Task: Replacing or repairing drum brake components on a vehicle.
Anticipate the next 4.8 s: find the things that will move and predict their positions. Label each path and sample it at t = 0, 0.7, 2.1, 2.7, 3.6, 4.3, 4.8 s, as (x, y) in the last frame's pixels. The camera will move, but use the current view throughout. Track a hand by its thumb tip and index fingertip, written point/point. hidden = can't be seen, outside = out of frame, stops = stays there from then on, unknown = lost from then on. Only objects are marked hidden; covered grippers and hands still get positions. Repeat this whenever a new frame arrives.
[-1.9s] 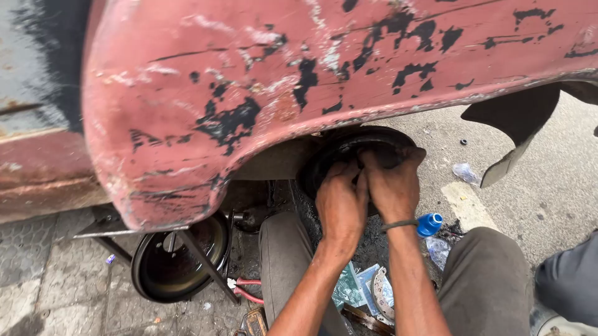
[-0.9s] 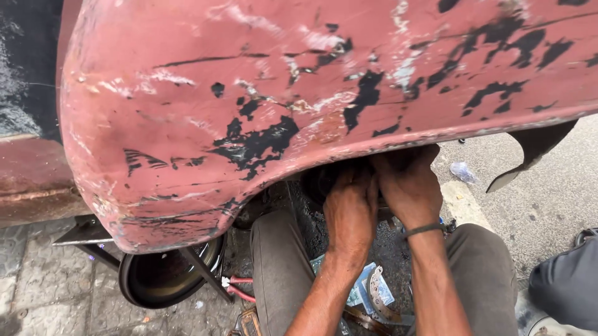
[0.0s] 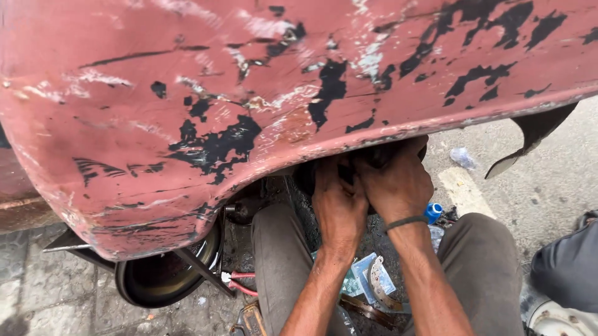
left hand: (357, 177)/(337, 149) (358, 181)/(363, 139) (377, 175)/(366, 150) (370, 168)/(355, 152) (369, 174)/(357, 151) (367, 177)/(362, 152) (368, 170)/(362, 150)
right hand: (353, 156)/(414, 139) (358, 153)/(415, 137) (365, 141)/(417, 139) (373, 137)/(403, 129) (370, 135)/(403, 125) (372, 141)/(407, 142) (373, 139)/(406, 130)

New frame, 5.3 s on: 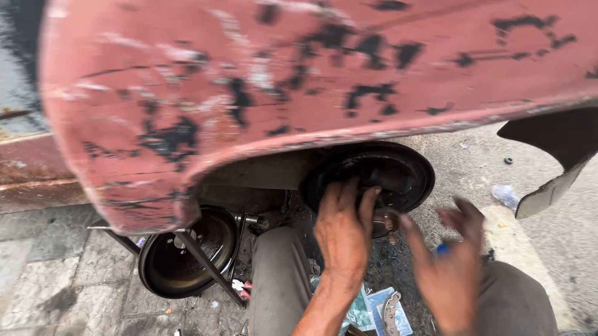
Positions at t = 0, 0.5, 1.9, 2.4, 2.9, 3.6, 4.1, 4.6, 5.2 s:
red-handled screwdriver: hidden hidden hidden (445, 199) (377, 217) (371, 187) (358, 122) (341, 135) (313, 189)
left hand: (373, 192)/(354, 178) (362, 237)/(347, 220) unknown

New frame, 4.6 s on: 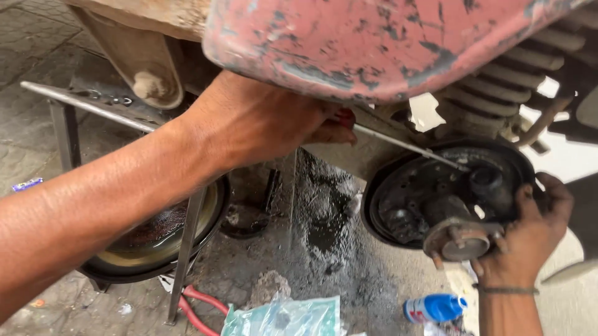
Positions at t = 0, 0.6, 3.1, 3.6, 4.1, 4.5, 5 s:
red-handled screwdriver: (369, 132) (310, 182) hidden outside stops
left hand: (342, 142)/(318, 108) (287, 227)/(229, 203) unknown
right hand: (521, 188)/(538, 178) (500, 173)/(518, 169) unknown

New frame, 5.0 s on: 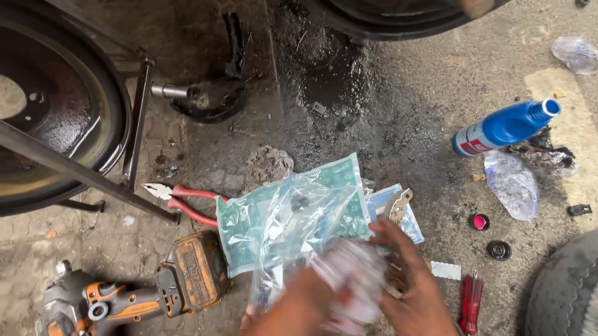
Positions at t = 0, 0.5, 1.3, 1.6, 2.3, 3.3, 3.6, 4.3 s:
white and red cotton rag: (350, 280) (312, 272) (365, 304) (360, 330) (296, 295) stops
curved brake shoe with brown lining: (373, 260) (373, 260) (373, 260) (373, 260) (376, 263) (328, 268) (317, 278) (302, 273)
black brake return spring: hidden hidden hidden hidden hidden (371, 235) (349, 240) (334, 231)
left hand: (335, 256)/(340, 246) (336, 242)/(341, 248) (315, 310)/(330, 288) (329, 317)/(344, 293) (319, 255)/(341, 234) (326, 207)/(325, 198) (329, 204)/(338, 207) (334, 207)/(328, 215)
right hand: (362, 289)/(372, 220) (367, 288)/(379, 226) (413, 284)/(394, 236) (465, 311)/(472, 278) (523, 310)/(524, 298) (392, 258)/(389, 244) (369, 255)/(366, 238) (349, 242)/(344, 228)

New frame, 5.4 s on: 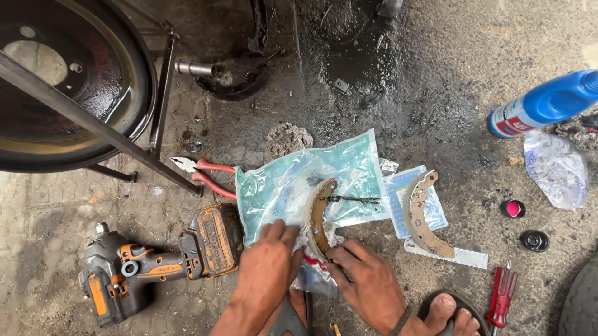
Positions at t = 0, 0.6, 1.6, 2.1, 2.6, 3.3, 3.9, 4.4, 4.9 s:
red-handled screwdriver: (501, 301) (501, 301) (501, 301) (501, 301) (501, 301) (501, 301) (531, 317) outside (542, 266)
white and red cotton rag: (313, 264) (344, 285) (357, 300) (383, 294) stops
small green parts packet with white label: hidden hidden outside outside outside (395, 269) (371, 273) (365, 266) (353, 262)
left hand: (296, 252)/(293, 225) (328, 308)/(325, 278) (340, 307)/(352, 288) (362, 287)/(368, 265) (416, 302)/(414, 249) (384, 256)/(370, 211) (368, 239)/(375, 235) (349, 227)/(342, 231) (350, 220)/(358, 215)
right hand: (331, 269)/(331, 255) (366, 271)/(347, 250) outside unknown

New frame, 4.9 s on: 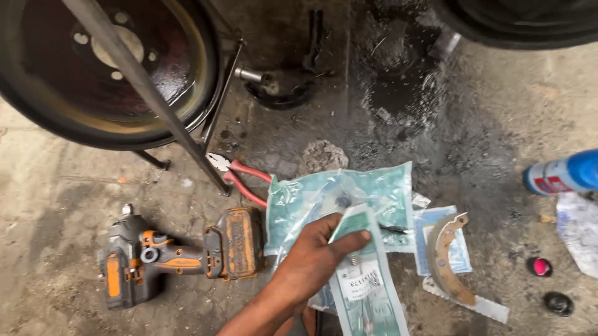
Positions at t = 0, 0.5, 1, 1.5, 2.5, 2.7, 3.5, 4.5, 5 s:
red-handled screwdriver: (546, 305) (465, 248) (461, 240) (424, 255) (513, 313) (512, 316) (506, 330) stops
small green parts packet with white label: (364, 278) (391, 265) (374, 212) (382, 214) (375, 244) (398, 254) (397, 270) (387, 293) (365, 274)
small metal retaining pin: hidden hidden hidden hidden hidden hidden hidden (414, 261) (415, 273)
left hand: (363, 234)/(370, 231) (366, 224)/(385, 224) (386, 170)/(397, 162) (387, 184)/(386, 172) (367, 213)/(378, 213) (395, 231)/(402, 235) (401, 244)/(392, 255) (360, 311)/(396, 260) (333, 271)/(364, 252)
right hand: (504, 291)/(505, 277) (410, 271)/(431, 270) (466, 270)/(457, 237) (442, 285)/(436, 260) (506, 326)/(511, 309) (477, 309)/(478, 275) (389, 306)/(398, 298) (435, 263)/(423, 253) (413, 273)/(403, 264)

